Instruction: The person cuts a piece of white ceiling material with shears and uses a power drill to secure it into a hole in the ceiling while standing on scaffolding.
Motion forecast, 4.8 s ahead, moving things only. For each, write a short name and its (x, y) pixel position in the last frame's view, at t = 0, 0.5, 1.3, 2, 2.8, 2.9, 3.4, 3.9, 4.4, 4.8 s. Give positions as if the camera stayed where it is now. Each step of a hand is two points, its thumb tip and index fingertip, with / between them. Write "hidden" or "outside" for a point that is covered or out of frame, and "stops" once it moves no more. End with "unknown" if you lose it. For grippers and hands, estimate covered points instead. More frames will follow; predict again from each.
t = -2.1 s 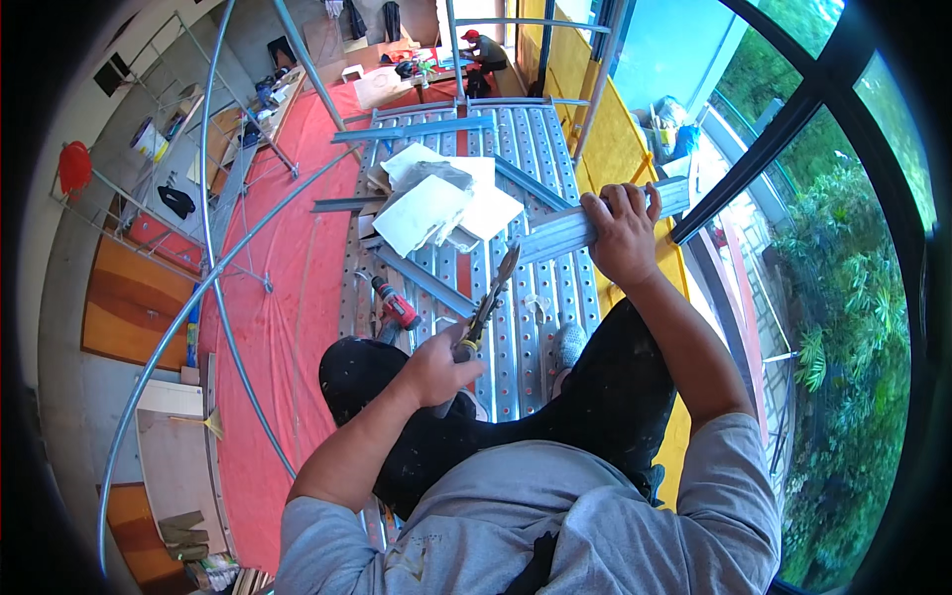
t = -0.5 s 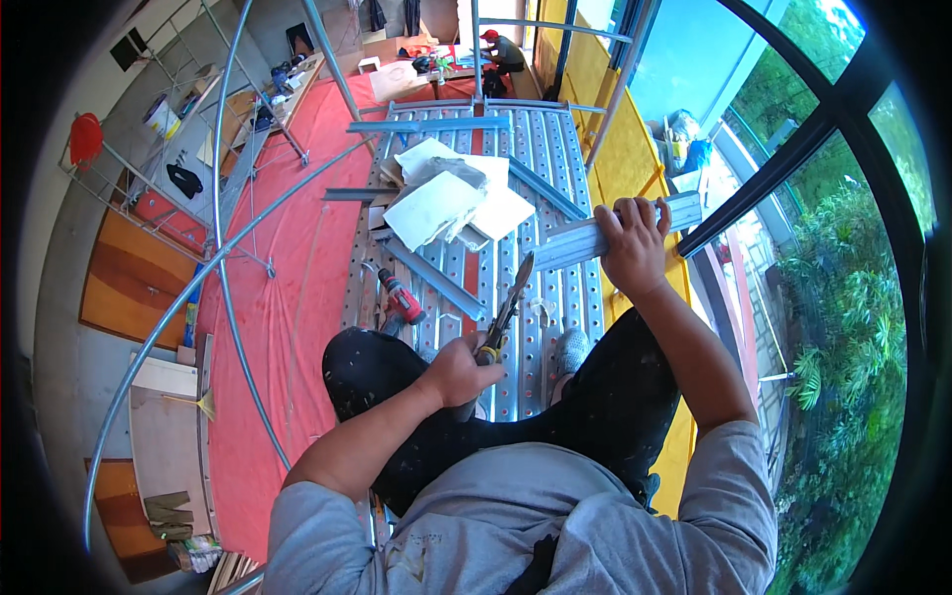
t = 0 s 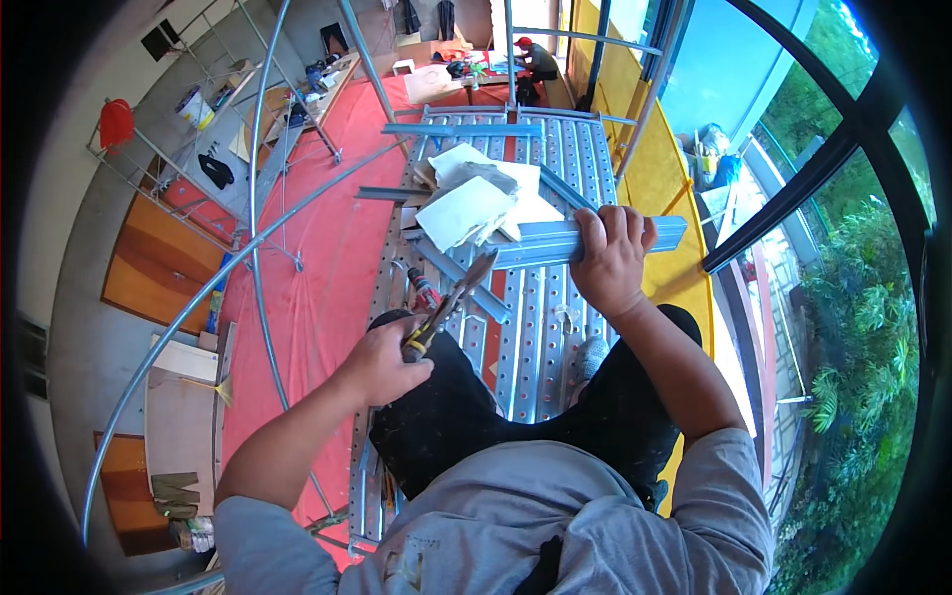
short metal channel: (586, 241) (568, 243) (573, 259) (576, 264) (575, 268) (575, 268) (574, 261) (579, 257) (575, 264) (571, 261)
yellow-handled tin snips: (439, 315) (430, 313) (428, 306) (428, 311) (429, 313) (427, 319) (434, 348) (441, 332) (432, 325) (429, 308)
left hand: (431, 359)/(423, 334) (420, 345)/(406, 330) (423, 339)/(400, 315) (424, 359)/(397, 351) (425, 366)/(407, 336) (426, 363)/(406, 329) (405, 396)/(438, 365) (425, 393)/(423, 332) (420, 372)/(408, 326) (429, 348)/(414, 329)
right hand: (590, 232)/(582, 208) (567, 237)/(559, 219) (559, 263)/(564, 234) (563, 266)/(563, 238) (554, 274)/(559, 242) (554, 273)/(561, 240) (562, 264)/(561, 239) (568, 259)/(563, 237) (560, 269)/(556, 239) (557, 265)/(556, 239)

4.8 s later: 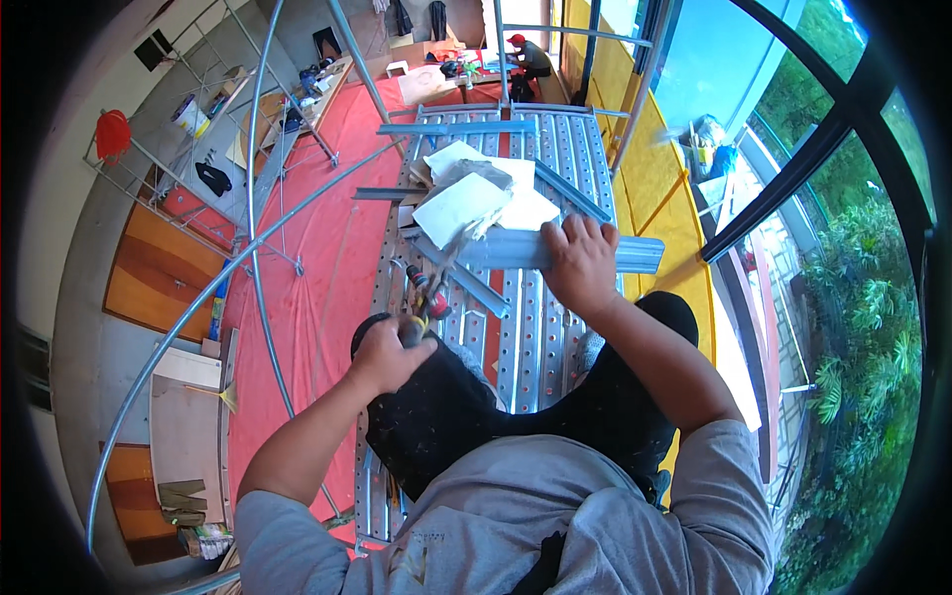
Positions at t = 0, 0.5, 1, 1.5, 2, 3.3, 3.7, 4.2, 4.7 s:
short metal channel: (565, 250) (590, 210) (596, 233) (603, 240) (599, 244) (625, 242) (608, 239) (609, 241) (620, 244)
yellow-handled tin snips: (427, 302) (448, 280) (410, 240) (371, 328) hidden (382, 433) (407, 474) (407, 496) hidden
left hand: (428, 341)/(412, 323) (463, 301)/(463, 293) (426, 259)/(418, 249) (384, 324)/(378, 323) (406, 383)/(393, 383) (404, 440)/(368, 437) (427, 485)/(386, 474) (433, 496)/(392, 501) (401, 460)/(368, 469)
right hand: (552, 255)/(549, 228) (568, 211)/(571, 187) (597, 198)/(569, 205) (609, 189)/(578, 205) (607, 193)/(566, 214) (634, 183)/(617, 197) (612, 182)/(599, 196) (611, 184)/(599, 199) (626, 189)/(613, 203)

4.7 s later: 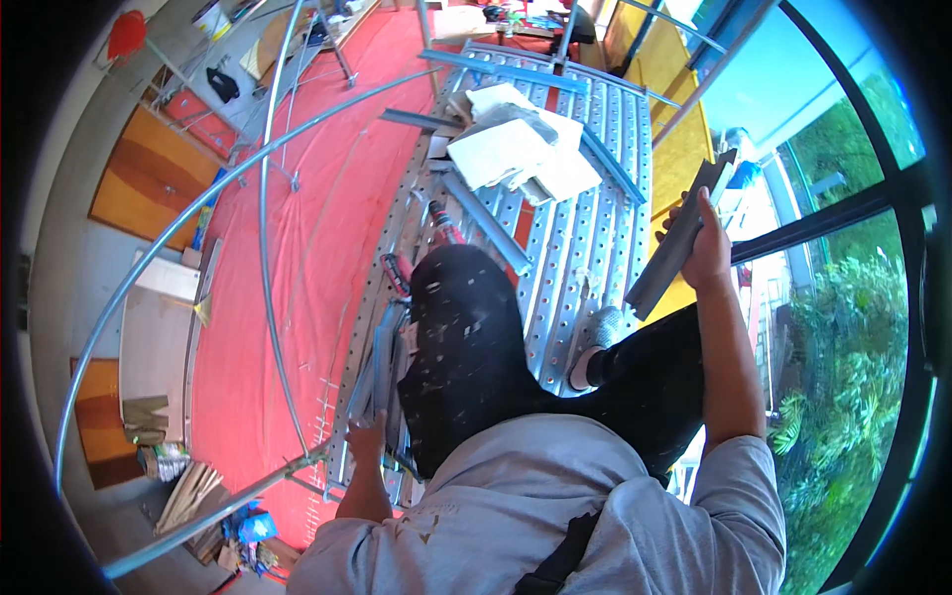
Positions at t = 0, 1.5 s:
short metal channel: (680, 238) (652, 153)
left hand: (385, 407)/(347, 412) (470, 50)/(450, 39)
right hand: (702, 187)/(681, 195) (663, 127)/(657, 150)

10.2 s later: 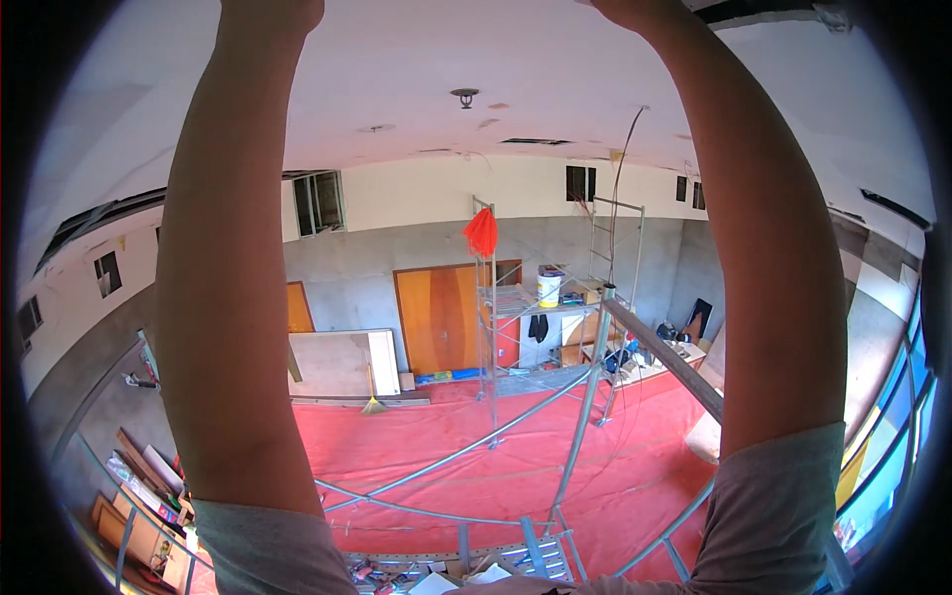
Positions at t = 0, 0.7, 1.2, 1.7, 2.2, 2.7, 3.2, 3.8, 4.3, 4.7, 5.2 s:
short metal channel: hidden hidden (433, 53) outside outside outside hidden hidden hidden hidden hidden
left hand: outside outside outside/(417, 4) outside outside outside outside outside outside outside outside

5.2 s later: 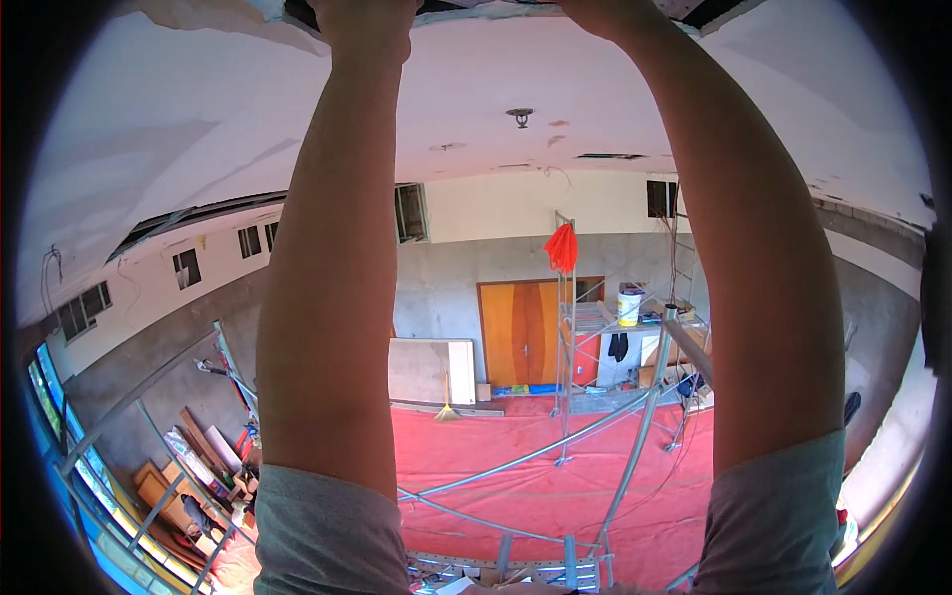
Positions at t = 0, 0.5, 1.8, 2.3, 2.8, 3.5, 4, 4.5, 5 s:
right hand: outside outside outside outside outside outside outside outside (539, 27)/outside

